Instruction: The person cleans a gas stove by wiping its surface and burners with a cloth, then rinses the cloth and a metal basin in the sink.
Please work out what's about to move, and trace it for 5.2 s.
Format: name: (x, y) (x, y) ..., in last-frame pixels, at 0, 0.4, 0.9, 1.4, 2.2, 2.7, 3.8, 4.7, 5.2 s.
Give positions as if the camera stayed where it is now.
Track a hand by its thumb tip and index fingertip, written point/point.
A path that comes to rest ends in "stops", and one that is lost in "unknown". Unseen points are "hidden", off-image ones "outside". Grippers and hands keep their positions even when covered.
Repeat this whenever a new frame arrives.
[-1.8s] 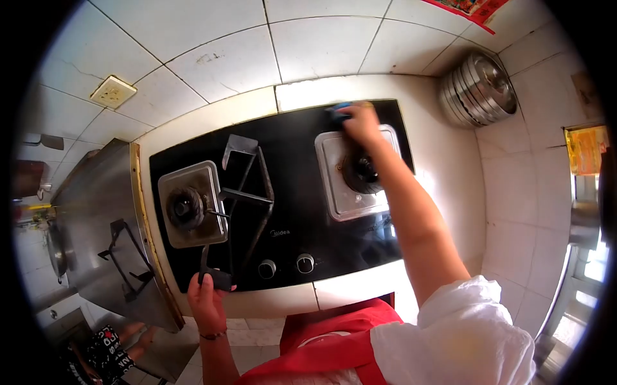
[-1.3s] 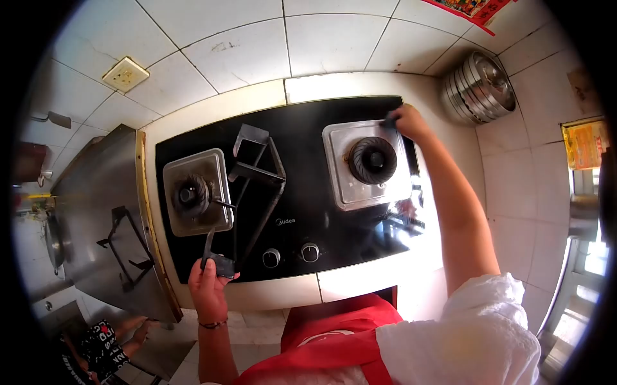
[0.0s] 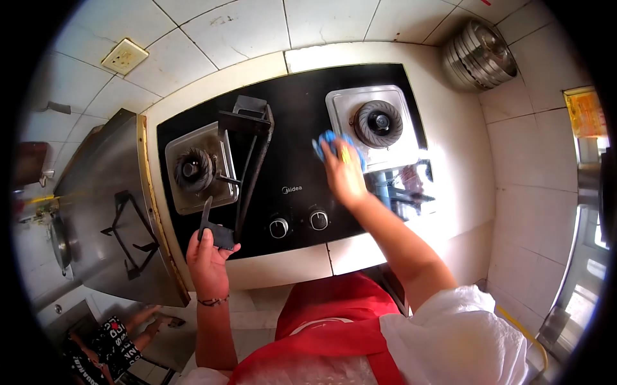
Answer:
blue cleaning cloth: (335, 147) (315, 98) (317, 110) (417, 166) (355, 189) (423, 160) (421, 137) (406, 75) (432, 178)
black metal burner grate: (239, 171) (241, 172) (237, 178) (235, 180) (250, 183) (258, 181) (265, 159) (289, 126) (377, 119)
left hand: (202, 231)/(214, 225) (202, 230)/(213, 224) (199, 237)/(210, 230) (195, 235)/(208, 230) (211, 237)/(221, 232) (212, 232)/(221, 228) (217, 217)/(224, 212) (252, 178)/(256, 175) (348, 141)/(348, 141)
right hand: (331, 161)/(325, 141) (306, 108)/(305, 93) (311, 117)/(313, 103) (412, 171)/(415, 158) (339, 196)/(337, 180) (419, 170)/(421, 154) (424, 151)/(416, 135) (401, 84)/(399, 72) (425, 188)/(425, 172)

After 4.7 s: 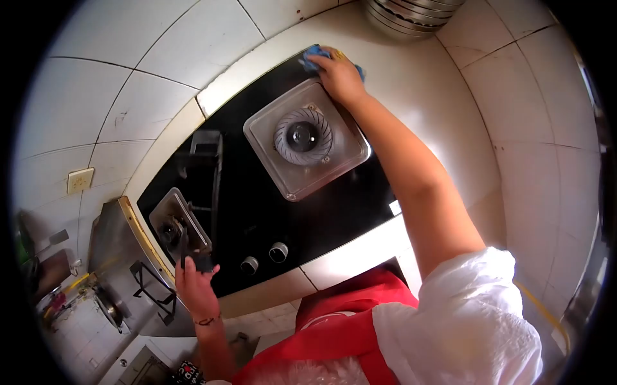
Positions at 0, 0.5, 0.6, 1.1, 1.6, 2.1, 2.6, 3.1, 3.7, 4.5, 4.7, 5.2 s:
blue cleaning cloth: (320, 59) (391, 174) (385, 181) (329, 254) (302, 239) (299, 243) (302, 243) (295, 235) (289, 220) (303, 229) (306, 223) (309, 221)
black metal burner grate: (200, 197) (288, 140) (300, 138) (307, 139) stops
left hand: (185, 259)/(191, 251) (243, 200)/(251, 192) (260, 198)/(265, 194) (298, 203)/(291, 191) (238, 298)/(232, 288) (216, 292)/(210, 283) unknown
right hand: (319, 71)/(309, 60) (387, 187)/(379, 170) (376, 189)/(372, 170) (316, 271)/(304, 260) (296, 247)/(279, 239) (301, 252)/(285, 244) (304, 250)/(293, 246) (302, 246)/(287, 241) (301, 232)/(286, 224) (297, 240)/(301, 228) (299, 232)/(306, 222) (296, 232)/(311, 215)

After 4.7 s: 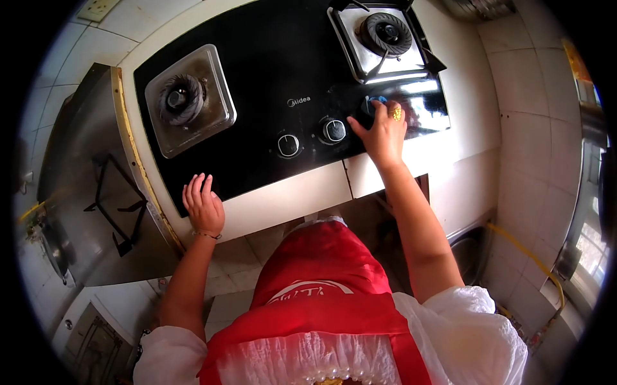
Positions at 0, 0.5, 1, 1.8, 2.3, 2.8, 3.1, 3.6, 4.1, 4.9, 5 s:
blue cleaning cloth: (375, 104) (375, 105) (345, 107) (313, 92) (333, 92) (385, 112) stops
right hand: (361, 115)/(377, 103) (355, 115)/(378, 100) (355, 123)/(339, 112) (328, 96)/(311, 93) (340, 102)/(332, 93) (383, 120)/(385, 107) stops

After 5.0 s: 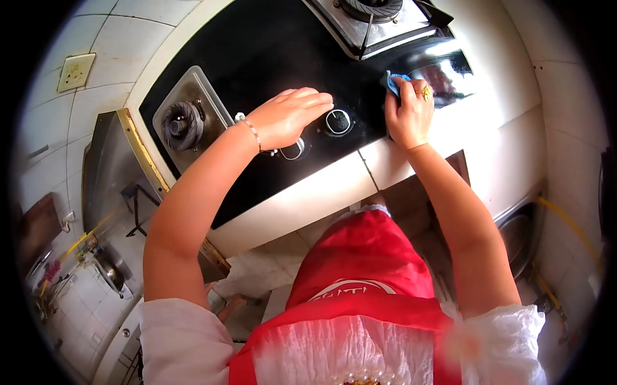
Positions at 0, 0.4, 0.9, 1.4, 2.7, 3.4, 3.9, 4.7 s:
blue cleaning cloth: (396, 83) (395, 83) (396, 82) (397, 83) (396, 83) (319, 97) (302, 100) (357, 92)
left hand: (299, 116)/(329, 107) (290, 120)/(321, 108) (305, 114)/(335, 102) (296, 114)/(322, 103) (312, 110)/(342, 102) (261, 166)/(262, 144) stops
right hand: (392, 91)/(394, 78) (393, 91)/(395, 78) (390, 93)/(395, 80) (391, 93)/(395, 81) (390, 92)/(394, 81) (338, 97)/(315, 98) (326, 97)/(301, 102) (371, 108)/(348, 102)

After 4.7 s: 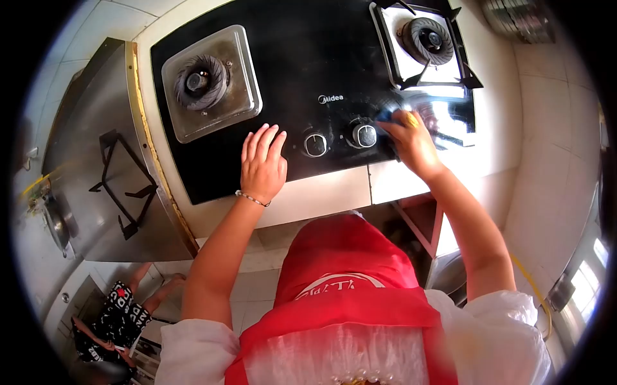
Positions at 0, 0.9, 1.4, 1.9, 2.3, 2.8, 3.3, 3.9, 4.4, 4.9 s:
blue cleaning cloth: (389, 117) (392, 129) (379, 102) (382, 111) (348, 91) (344, 20) (333, 15) (339, 120) (336, 132) (328, 164)
right hand: (395, 135)/(380, 123) (397, 146)/(384, 125) (386, 119)/(372, 98) (390, 130)/(374, 112) (347, 99)/(333, 87) (353, 40)/(342, 25) (336, 21)/(322, 9) (338, 149)/(335, 121) (336, 155)/(335, 131) (338, 150)/(335, 148)

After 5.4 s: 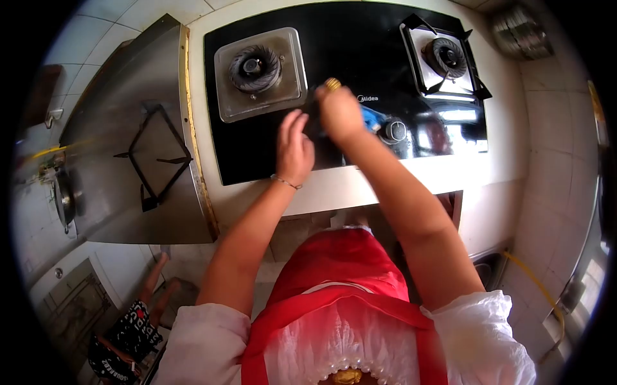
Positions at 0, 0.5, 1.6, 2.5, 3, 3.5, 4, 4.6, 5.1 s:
blue cleaning cloth: (364, 117) (387, 220) (444, 291) (453, 296) (460, 298) (460, 301) (462, 299) (465, 298) (457, 296)
left hand: (306, 138)/(307, 117) (361, 247)/(360, 215) (448, 287)/(451, 281) (462, 304)/(462, 297) (478, 291)/(472, 287) (465, 307)/(466, 301) (477, 294)/(473, 290) (466, 310)/(468, 306) (470, 288)/(467, 284)
right hand: (325, 104)/(324, 100) (419, 222)/(404, 198) (456, 290)/(450, 285) (453, 289)/(451, 281) (467, 297)/(466, 290) (465, 291)/(462, 288) (470, 296)/(467, 290) (470, 296)/(465, 291) (463, 299)/(460, 292)

